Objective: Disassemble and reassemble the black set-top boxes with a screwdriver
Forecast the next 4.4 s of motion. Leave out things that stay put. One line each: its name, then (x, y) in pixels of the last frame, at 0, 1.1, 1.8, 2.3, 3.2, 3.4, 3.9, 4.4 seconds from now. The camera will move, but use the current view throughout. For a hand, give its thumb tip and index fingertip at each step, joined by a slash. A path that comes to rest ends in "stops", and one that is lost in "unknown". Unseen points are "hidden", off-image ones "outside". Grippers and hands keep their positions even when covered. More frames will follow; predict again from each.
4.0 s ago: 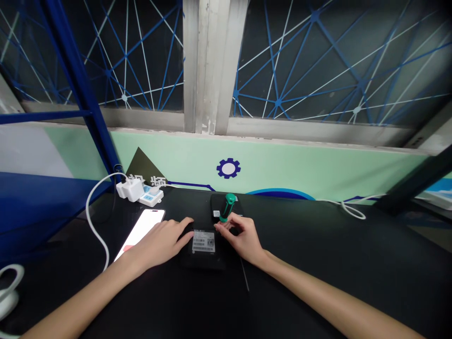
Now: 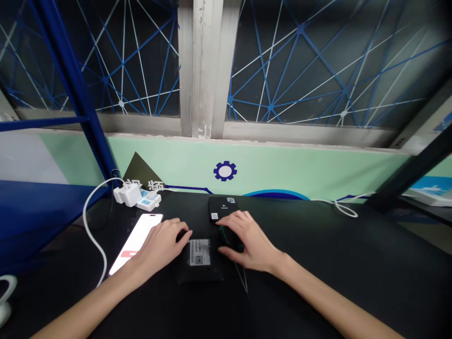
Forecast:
black set-top box: (200, 256) (202, 232) (201, 234) (194, 242) (194, 246) (192, 245) (192, 234) (193, 236)
green and black screwdriver: (232, 247) (231, 256) (231, 256) (232, 252) (234, 247) (245, 256) (241, 260) (253, 262)
green and black screwdriver: (232, 256) (232, 256) (232, 256) (232, 256) (232, 256) (232, 258) (231, 259) (242, 263)
left hand: (189, 230)/(187, 235) (180, 200)/(194, 226) (179, 201)/(196, 220) (184, 211)/(192, 214) (196, 244)/(189, 224) (194, 236)/(182, 220) (187, 226)/(187, 217) (183, 254)/(203, 227)
right hand: (220, 247)/(218, 226) (214, 247)/(215, 214) (219, 245)/(215, 234) (209, 272)/(204, 257) (224, 240)/(214, 234) (223, 238)/(219, 235) (225, 238)/(223, 235) (233, 242)/(231, 237)

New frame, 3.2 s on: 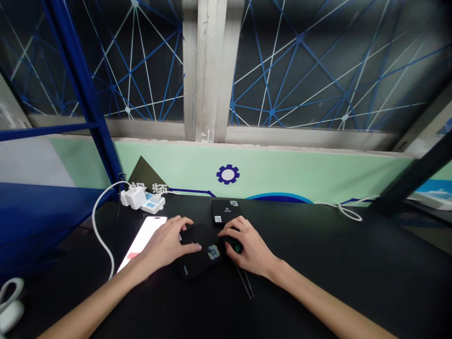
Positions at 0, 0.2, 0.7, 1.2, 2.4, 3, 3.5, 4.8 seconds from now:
black set-top box: (198, 250) (196, 248) (196, 237) (198, 239) (191, 210) stops
black set-top box: (227, 210) (227, 210) (227, 210) (227, 210) (227, 210) (226, 213) (223, 223) (215, 253)
green and black screwdriver: (239, 250) (250, 260) (246, 263) (257, 265) (262, 261) (262, 265) (262, 265) (262, 258)
green and black screwdriver: (234, 259) (236, 261) (236, 262) (246, 266) (254, 261) stops
left hand: (200, 247)/(193, 227) (198, 239)/(187, 223) (192, 229)/(192, 220) (188, 257)/(207, 230) (196, 239)/(197, 227) (197, 241)/(198, 227) (195, 240)/(198, 226) (207, 255)/(204, 231)
right hand: (228, 243)/(218, 237) (227, 241)/(223, 239) (229, 242)/(227, 238) (237, 245)/(235, 240) (246, 231)/(246, 228) (233, 235)/(226, 215) (239, 242)/(223, 231) (244, 228)/(250, 227)

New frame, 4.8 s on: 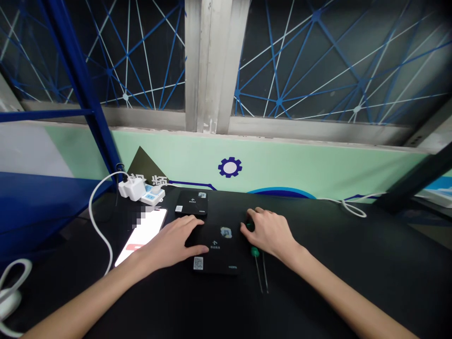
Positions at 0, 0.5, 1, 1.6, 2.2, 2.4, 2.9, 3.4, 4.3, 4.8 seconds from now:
left hand: (207, 248)/(204, 224) (206, 247)/(203, 224) (206, 248)/(203, 223) (209, 259)/(203, 226) (210, 259)/(204, 226) (210, 259)/(204, 226) (210, 257)/(203, 224) (211, 258)/(205, 226) (209, 249)/(203, 224) (204, 229)/(201, 222)
right hand: (245, 222)/(251, 221) (243, 228)/(246, 229) (232, 227)/(231, 224) (226, 257)/(218, 230) (227, 265)/(218, 230) (227, 264)/(218, 231) (227, 263)/(218, 229) (227, 261)/(218, 230) (226, 266)/(220, 224) (227, 266)/(220, 226)

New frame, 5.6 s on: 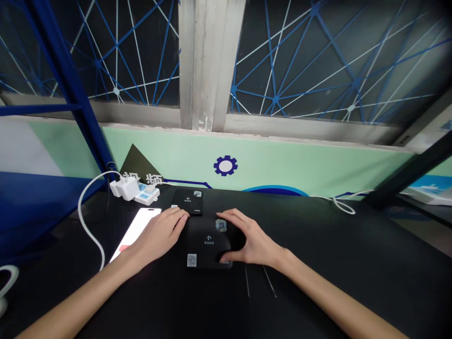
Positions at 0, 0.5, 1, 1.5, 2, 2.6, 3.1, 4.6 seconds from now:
green and black screwdriver: (258, 255) (258, 255) (258, 255) (258, 255) (258, 255) (258, 255) (258, 255) (240, 211)
left hand: (186, 215)/(190, 220) (182, 214)/(187, 218) (181, 214)/(187, 218) (182, 214)/(187, 218) (186, 216)/(188, 226) (192, 229)/(190, 220) (192, 232)/(189, 222) (195, 234)/(191, 223)
right hand: (221, 261)/(215, 215) (222, 247)/(221, 209) (224, 241)/(222, 210) (223, 241)/(222, 213) (231, 239)/(222, 236) (218, 274)/(212, 260) (237, 214)/(247, 212) (245, 201)/(250, 197)

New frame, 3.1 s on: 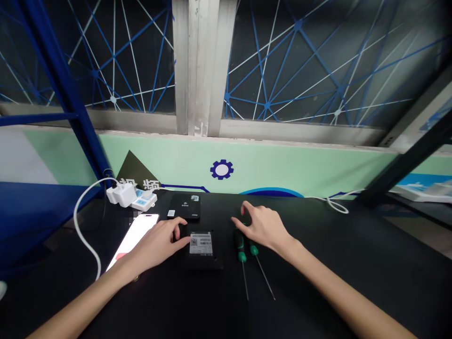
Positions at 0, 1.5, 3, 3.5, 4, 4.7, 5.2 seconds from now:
green and black screwdriver: (254, 250) (237, 215) (219, 213) stops
right hand: (234, 218)/(245, 216) (241, 204)/(247, 200) (212, 222)/(214, 226) (211, 223)/(214, 228) (212, 223)/(216, 229) (212, 223)/(210, 226) (212, 223)/(221, 227)

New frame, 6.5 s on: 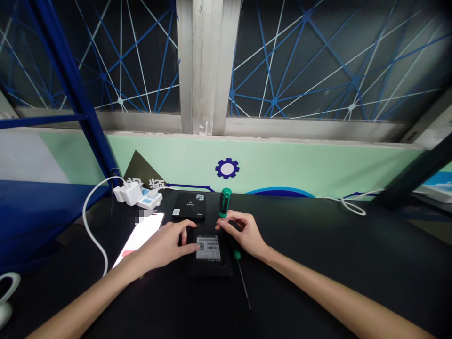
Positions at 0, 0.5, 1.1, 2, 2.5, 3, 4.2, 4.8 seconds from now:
green and black screwdriver: (223, 215) (222, 216) (224, 214) (225, 214) (231, 209) (231, 205) (240, 221) (230, 225)
right hand: (219, 222)/(220, 228) (216, 225)/(223, 227) (221, 220)/(219, 228) (219, 221)/(220, 227) (226, 215)/(222, 220) (227, 213)/(224, 220) (227, 213)/(227, 223) (218, 222)/(216, 229)

